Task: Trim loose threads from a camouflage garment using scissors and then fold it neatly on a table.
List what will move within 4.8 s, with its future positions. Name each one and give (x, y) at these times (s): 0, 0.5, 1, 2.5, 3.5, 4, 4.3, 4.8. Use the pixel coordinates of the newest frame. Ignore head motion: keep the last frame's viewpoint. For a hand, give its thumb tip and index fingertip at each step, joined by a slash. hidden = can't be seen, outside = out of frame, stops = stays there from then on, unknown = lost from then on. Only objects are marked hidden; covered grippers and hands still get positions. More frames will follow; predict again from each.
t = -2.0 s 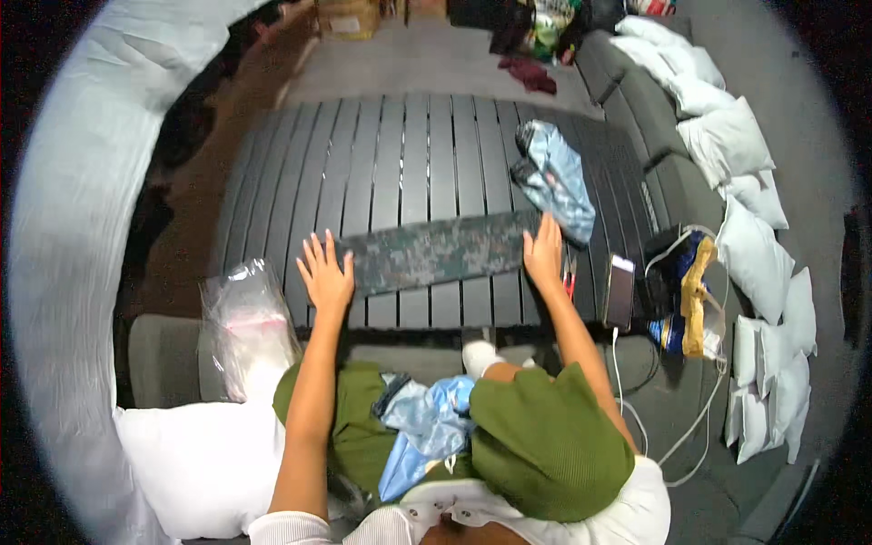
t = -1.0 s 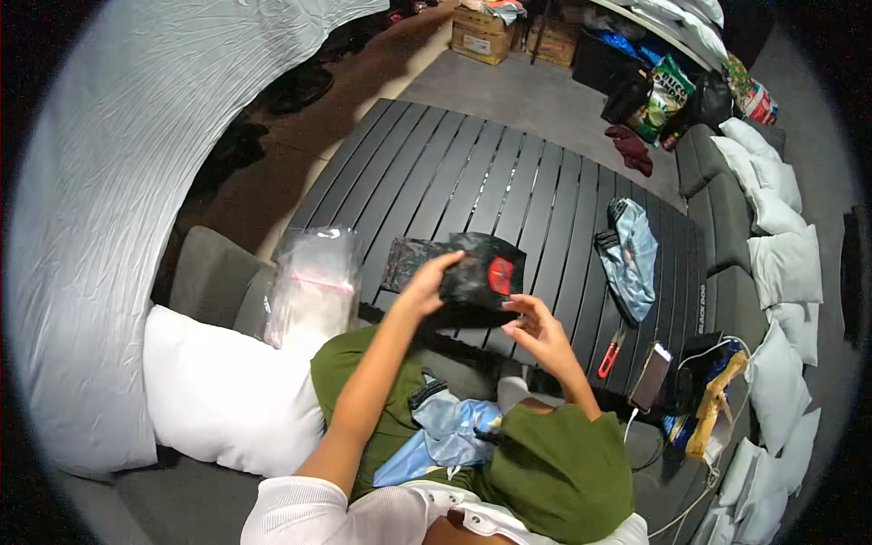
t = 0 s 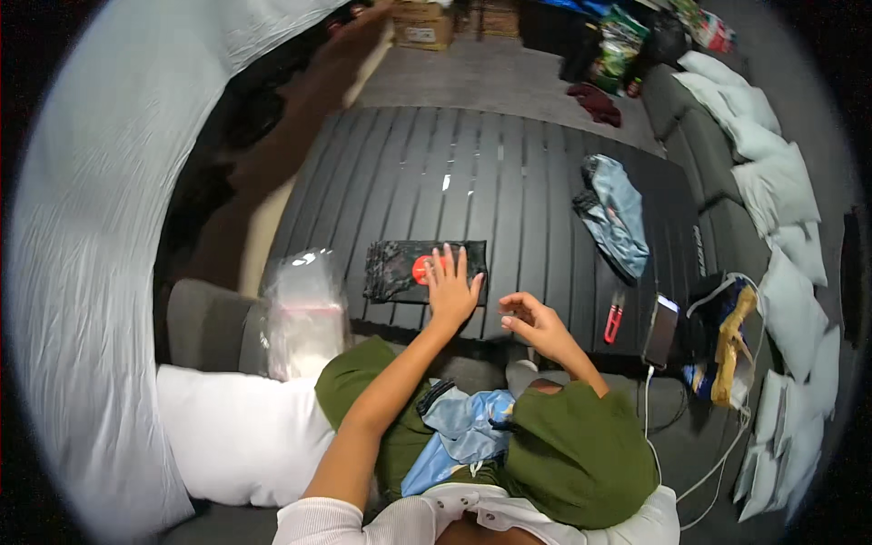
camouflage garment: (425, 271) (483, 276) (491, 283) (481, 273) (482, 277) (491, 273) stops
left hand: (478, 275)/(461, 248) (487, 360)/(505, 319) (478, 345)/(502, 328) (469, 259)/(467, 243) (457, 244)/(455, 243) stops
right hand: (509, 320)/(504, 304) (525, 353)/(522, 315) (525, 337)/(523, 321) (494, 259)/(494, 239) (495, 259)/(495, 236) (669, 323)/(671, 308) (665, 321)/(664, 310) (675, 340)/(675, 320)

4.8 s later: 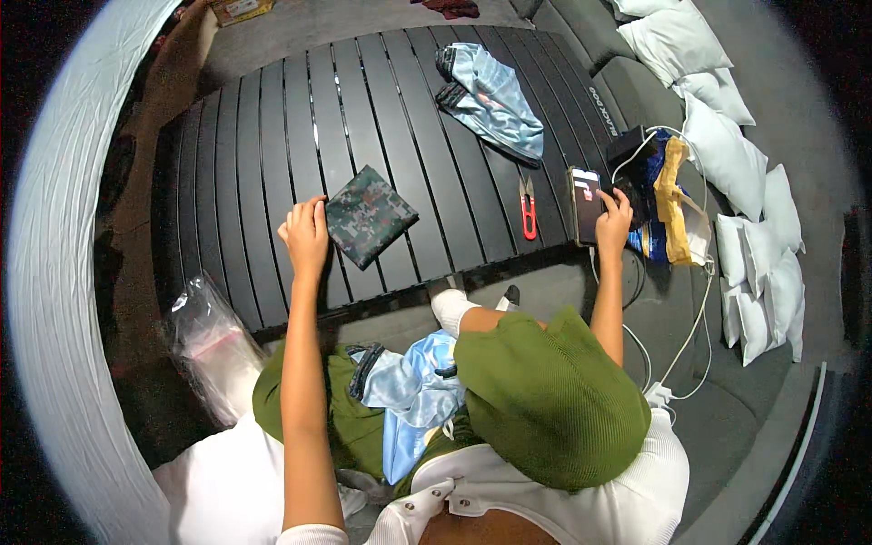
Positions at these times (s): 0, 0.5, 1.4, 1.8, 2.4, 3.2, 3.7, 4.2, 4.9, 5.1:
left hand: (319, 206)/(320, 201) (320, 206)/(322, 200) (319, 206)/(322, 200) (319, 205)/(322, 201) (319, 205)/(322, 200) (322, 205)/(324, 200) (320, 204)/(324, 200) (322, 205)/(325, 200) (172, 305)/(173, 300) (207, 326)/(206, 316)
right hand: (608, 212)/(601, 191) (610, 213)/(603, 192) (604, 215)/(601, 219) (603, 212)/(600, 220) (603, 210)/(599, 220) (603, 210)/(600, 220) (607, 207)/(601, 221) (602, 210)/(601, 223) (614, 169)/(615, 167) (548, 161)/(546, 159)

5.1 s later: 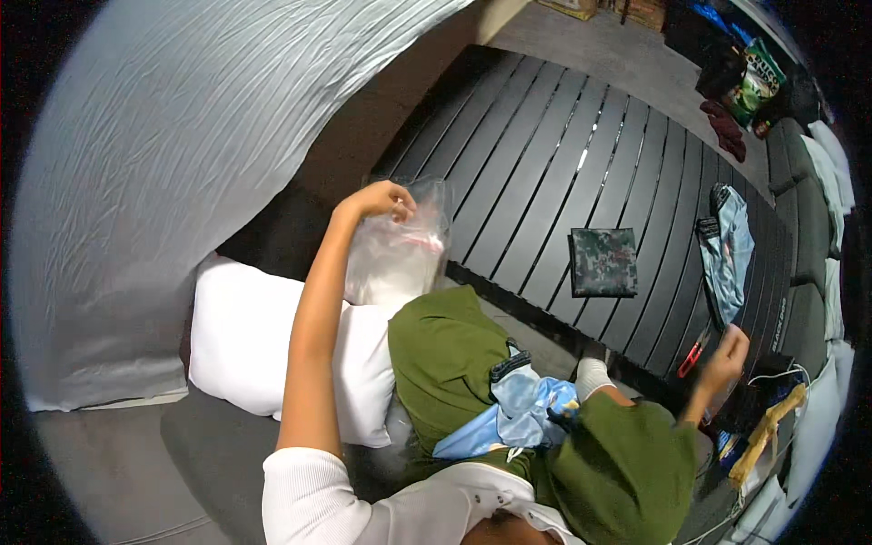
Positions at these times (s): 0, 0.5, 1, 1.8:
single clear plastic bag: hidden (398, 233) (528, 229) (589, 293)
left hand: (410, 217)/(414, 209) (395, 190)/(396, 188) (576, 183)/(570, 186) (628, 248)/(610, 275)
right hand: (732, 332)/(731, 330) (536, 309)/(538, 304) (591, 247)/(611, 179) (626, 303)/(649, 268)

